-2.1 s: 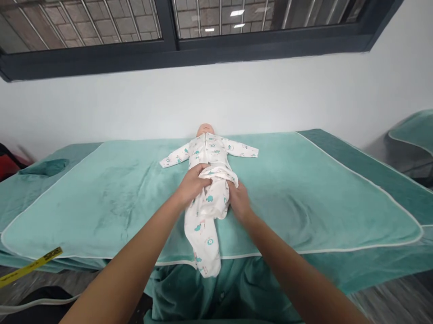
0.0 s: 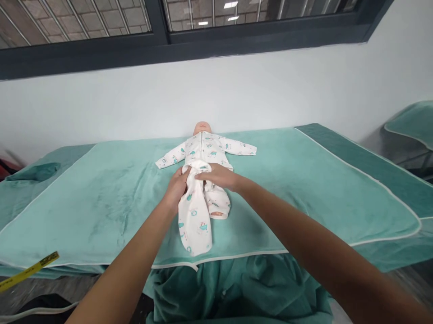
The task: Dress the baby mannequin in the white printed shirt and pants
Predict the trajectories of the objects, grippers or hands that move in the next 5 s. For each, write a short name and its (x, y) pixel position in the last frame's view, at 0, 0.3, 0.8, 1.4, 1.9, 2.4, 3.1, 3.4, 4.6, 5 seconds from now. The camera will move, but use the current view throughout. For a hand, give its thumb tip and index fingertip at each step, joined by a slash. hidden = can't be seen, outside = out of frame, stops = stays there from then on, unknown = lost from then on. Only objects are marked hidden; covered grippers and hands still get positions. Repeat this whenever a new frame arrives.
white printed baby pants: (202, 199) (205, 198) (209, 195) (212, 216) (209, 209) (204, 203) (205, 211) (204, 205) (202, 206) (202, 209)
left hand: (196, 168)/(195, 168) (202, 181)/(202, 181) (201, 184)/(204, 184) (195, 218)/(192, 214) (194, 212)/(194, 202) (186, 189)/(184, 187) (194, 214)/(193, 203) (187, 200)/(184, 198) (194, 198)/(191, 189) (191, 197)/(185, 192)
right hand: (197, 178)/(197, 176) (199, 169)/(195, 167) (198, 174)/(196, 173) (207, 194)/(204, 197) (204, 191)/(203, 192) (201, 195)/(203, 191) (204, 205)/(203, 200) (204, 200)/(201, 196) (205, 206)/(200, 199) (203, 206)/(200, 200)

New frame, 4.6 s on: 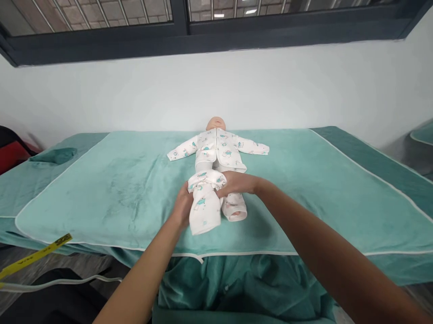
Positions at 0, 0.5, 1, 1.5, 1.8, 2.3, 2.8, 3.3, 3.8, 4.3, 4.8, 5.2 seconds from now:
left hand: (205, 192)/(202, 183) (201, 190)/(196, 186) (204, 206)/(206, 203) (200, 200)/(201, 199) (203, 196)/(201, 195) (207, 200)/(206, 192) (204, 199)/(209, 192) (198, 204)/(197, 195) (188, 184)/(188, 181) (194, 184)/(192, 183) (194, 189)/(188, 184) (202, 210)/(199, 221)

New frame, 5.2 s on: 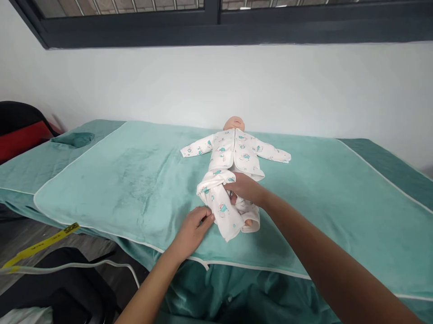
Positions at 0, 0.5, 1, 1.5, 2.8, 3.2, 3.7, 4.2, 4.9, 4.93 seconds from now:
white printed baby pants: (227, 205) (226, 202) (226, 199) (229, 200) (229, 201) (228, 211) (229, 208) (233, 201) (231, 191) (233, 191)
left hand: (215, 216)/(209, 227) (202, 193)/(201, 201) (218, 209)/(213, 203) (221, 196)/(220, 196) (199, 168)/(197, 167) (212, 194)/(215, 194) (216, 185)/(216, 186) (212, 173)/(214, 171) (218, 148)/(217, 147) (218, 148)/(217, 147)
right hand: (223, 189)/(224, 192) (225, 197)/(226, 194) (223, 181)/(222, 186) (223, 193)/(221, 191) (280, 178)/(282, 178) (248, 200)/(249, 200) (233, 204)/(234, 200) (261, 190)/(265, 193) (248, 143)/(249, 145) (248, 143)/(249, 146)

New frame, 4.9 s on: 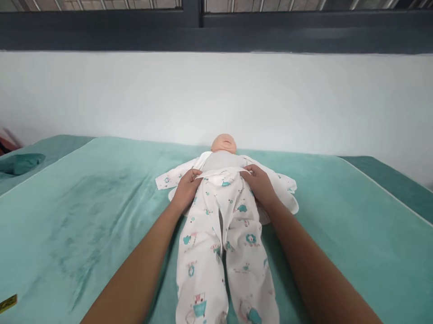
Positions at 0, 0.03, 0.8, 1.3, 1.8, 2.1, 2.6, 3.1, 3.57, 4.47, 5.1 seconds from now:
white printed baby pants: (223, 238) (225, 238) (225, 226) (225, 226) (238, 218) (227, 222) stops
baby mannequin: (223, 184) (223, 184) (223, 184) (223, 184) (232, 177) (227, 178) stops
left hand: (204, 177)/(203, 175) (203, 177)/(203, 175) (210, 162)/(206, 162) (203, 186)/(207, 184) (210, 179)/(215, 178) (203, 175)/(203, 173) (200, 163)/(201, 167) (205, 160)/(207, 160) (206, 153)/(206, 155) (205, 184)/(210, 185) (215, 177)/(214, 176)
right hand: (243, 171)/(245, 173) (243, 171)/(245, 174) (242, 166)/(245, 167) (246, 188)/(245, 190) (241, 180)/(237, 175) (246, 179)/(244, 176) (250, 167)/(247, 168) (238, 158)/(238, 158) (244, 155)/(250, 160) (248, 179)/(244, 177) (241, 182)/(237, 178)

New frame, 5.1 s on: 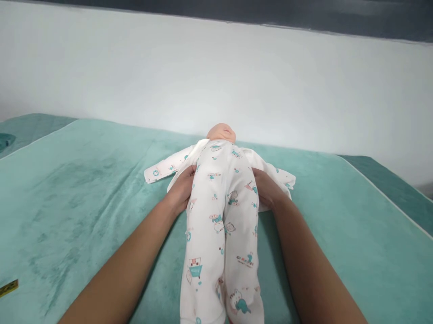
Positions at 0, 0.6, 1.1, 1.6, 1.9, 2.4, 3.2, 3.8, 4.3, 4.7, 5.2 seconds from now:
white printed baby pants: (223, 221) (224, 221) (220, 220) (216, 245) (217, 279) (221, 275) (222, 237) (233, 228) (226, 232) (217, 231) (213, 247)
white printed baby shirt: (260, 164) (260, 164) (260, 164) (260, 164) (260, 164) (260, 164) (260, 164) (260, 164) (260, 164) (260, 164) (254, 187)
baby mannequin: (223, 174) (223, 173) (218, 178) (218, 178) (218, 178) (218, 178) (220, 183) (225, 181) (226, 187) (223, 191) (217, 202)
right hand: (239, 180)/(235, 176) (235, 180)/(241, 184) (249, 213)/(241, 204) (212, 321)/(199, 320) outside outside (254, 232)/(243, 219) (247, 211)/(243, 204) (250, 234)/(243, 233) (253, 233)/(245, 233) (280, 211)/(283, 205)

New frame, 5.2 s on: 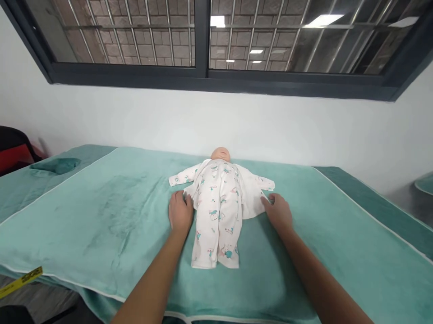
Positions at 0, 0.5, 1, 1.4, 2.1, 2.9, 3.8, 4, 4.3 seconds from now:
white printed baby shirt: (246, 189) (233, 185) (229, 183) (228, 184) (221, 183) (220, 192) stops
left hand: (187, 196)/(185, 192) (185, 194)/(184, 191) (188, 194)/(184, 191) (185, 195)/(183, 188) (194, 186)/(195, 183) (219, 158)/(221, 162) (220, 158)/(221, 160) (220, 158)/(221, 159) (223, 156)/(223, 157)
right hand: (262, 200)/(265, 198) (227, 181)/(225, 177) (229, 205)/(232, 203) (229, 199)/(230, 205) (223, 175)/(223, 178) (227, 167)/(229, 167) (226, 162)/(228, 165) (228, 158)/(226, 160) (226, 158)/(224, 158)

